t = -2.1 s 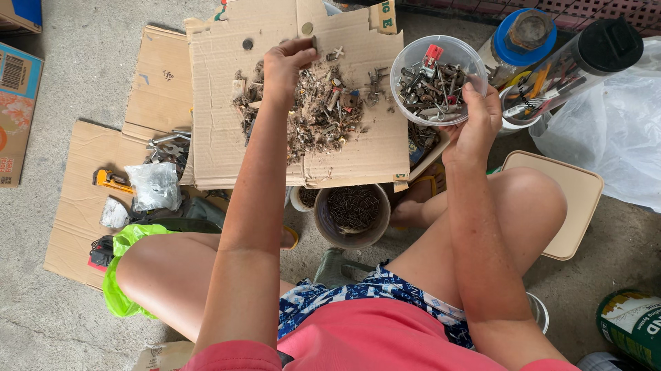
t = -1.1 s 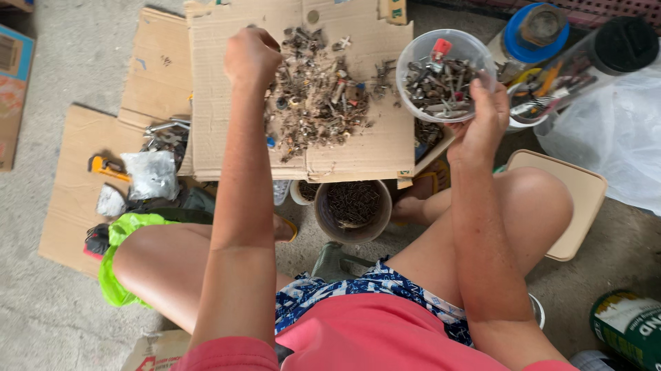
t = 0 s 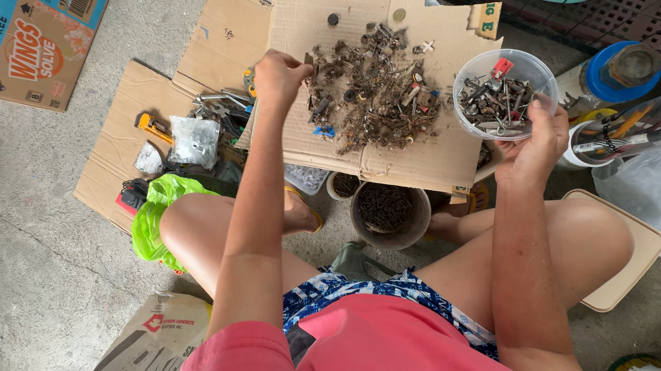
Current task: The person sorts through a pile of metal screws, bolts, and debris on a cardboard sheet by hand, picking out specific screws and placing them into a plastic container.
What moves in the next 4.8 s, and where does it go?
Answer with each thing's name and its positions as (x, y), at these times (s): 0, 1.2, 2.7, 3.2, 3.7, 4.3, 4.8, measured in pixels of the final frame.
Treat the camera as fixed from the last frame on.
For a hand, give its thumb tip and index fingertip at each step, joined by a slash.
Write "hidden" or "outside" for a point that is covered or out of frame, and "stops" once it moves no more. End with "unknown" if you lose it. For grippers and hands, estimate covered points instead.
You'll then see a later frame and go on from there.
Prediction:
clear plastic container of screws and bolts: (505, 94) outside (463, 12) (463, 15) (453, 19) (431, 56) (439, 67)
left hand: (308, 71)/(296, 72) (333, 57)/(348, 51) (347, 75)/(344, 83) (351, 46)/(353, 46) (356, 51)/(361, 26) (339, 90)/(335, 54) (342, 181)/(338, 172)
right hand: (539, 104)/(540, 96) outside (499, 4)/(501, 3) (499, 6)/(501, 4) (487, 12)/(488, 9) (472, 28)/(469, 28) (481, 40)/(473, 41)

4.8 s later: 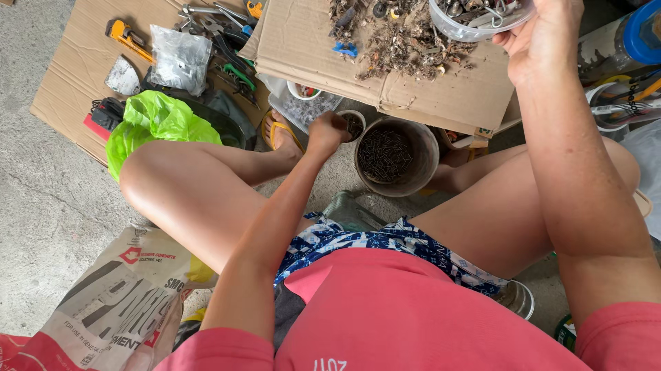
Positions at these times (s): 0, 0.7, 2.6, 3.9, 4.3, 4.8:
clear plastic container of screws and bolts: (481, 10) outside outside outside stops
left hand: (345, 137)/(342, 127) outside (376, 40)/(379, 32) (377, 3)/outside outside (368, 13)/outside

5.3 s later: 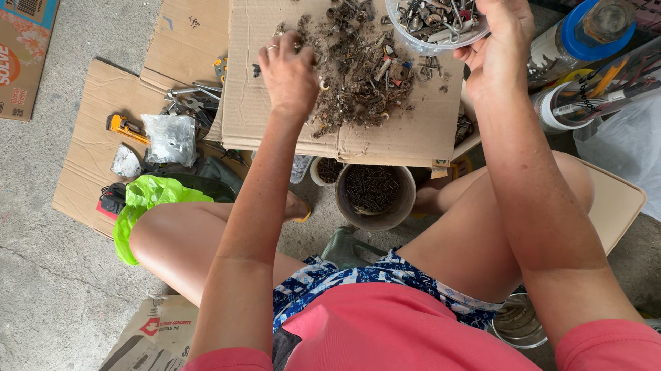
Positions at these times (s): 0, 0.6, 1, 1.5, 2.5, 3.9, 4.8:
clear plastic container of screws and bolts: (440, 15) (442, 12) (440, 12) (442, 12) (438, 11) (437, 12) (426, 19)
left hand: (307, 65)/(312, 61) (321, 74)/(336, 73) (338, 66)/(333, 65) (347, 70)/(340, 70) (316, 51)/(316, 47) (321, 70)/(314, 67) (319, 61)/(301, 65)
right hand: outside outside outside outside outside (484, 1)/outside (466, 8)/outside

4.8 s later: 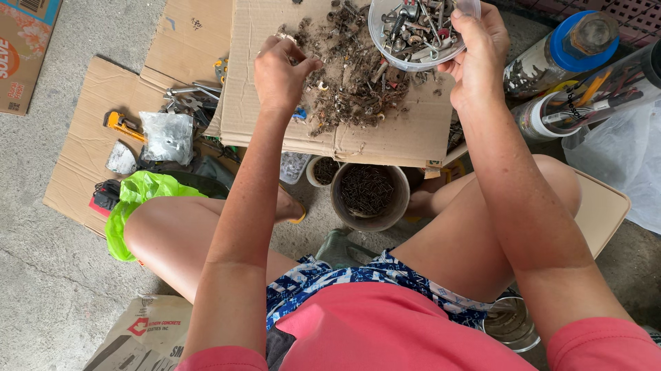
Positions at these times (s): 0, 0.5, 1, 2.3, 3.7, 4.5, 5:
clear plastic container of screws and bolts: (423, 26) (398, 40) (453, 13) (424, 25) (451, 6) stops
left hand: (319, 64)/(301, 67) (314, 29)/(313, 20) (339, 37)/(344, 33) (321, 24)/(326, 17) (326, 44)/(323, 43) (309, 50)/(311, 56) (313, 41)/(313, 40)
right hand: (462, 16)/(463, 9) (430, 32)/(432, 26) (491, 7)/(493, 3) (460, 20)/(461, 13) (491, 1)/(493, 0) (494, 1)/outside (496, 4)/outside

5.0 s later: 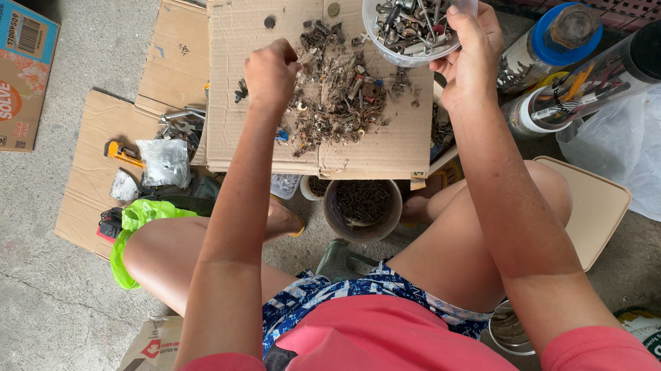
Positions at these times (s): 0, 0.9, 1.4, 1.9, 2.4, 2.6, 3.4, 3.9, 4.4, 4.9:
clear plastic container of screws and bolts: (419, 23) (409, 38) (401, 49) (412, 41) (410, 36) stops
left hand: (293, 60)/(293, 60) (317, 84)/(319, 78) (318, 85)/(316, 71) (316, 25)/(310, 27) (315, 49)/(316, 51) (307, 45)/(310, 46) (311, 40)/(301, 14) (321, 10)/(321, 25) (320, 49)/(318, 47) (317, 50)/(317, 49)
right hand: (459, 14)/(462, 5) (445, 27)/(448, 19) (434, 36)/(436, 29) (447, 35)/(448, 27) (449, 28)/(449, 21) (454, 24)/(455, 13) (445, 28)/(448, 18) stops

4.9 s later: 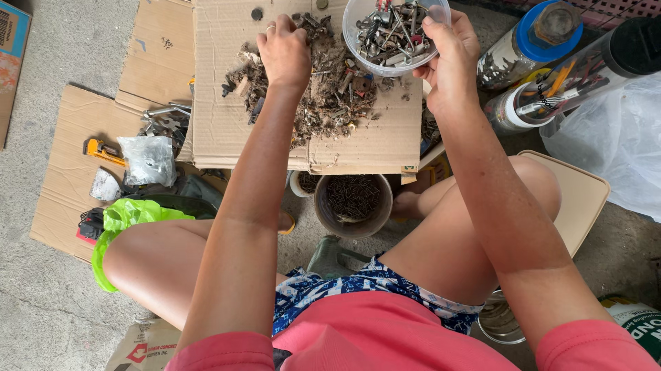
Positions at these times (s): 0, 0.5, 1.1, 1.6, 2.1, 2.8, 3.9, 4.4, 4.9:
clear plastic container of screws and bolts: (396, 31) (395, 30) (392, 34) (388, 36) (392, 36) (400, 31) (409, 28) (409, 34) (404, 34)
left hand: (304, 46)/(304, 45) (289, 26)/(290, 25) (303, 27)/(303, 12) (309, 25)/(298, 21) (328, 6)/(317, 16) (313, 53)/(313, 53) (321, 64)/(325, 66) (308, 58)/(311, 44) (319, 66)/(315, 47)
right hand: (433, 26)/(435, 14) (430, 24)/(433, 13) (426, 26)/(429, 17) (422, 28)/(424, 17) (426, 28)/(428, 18) (435, 21)/(438, 14) (445, 18)/(447, 12) (448, 13)/(449, 9) (440, 16)/(443, 9)

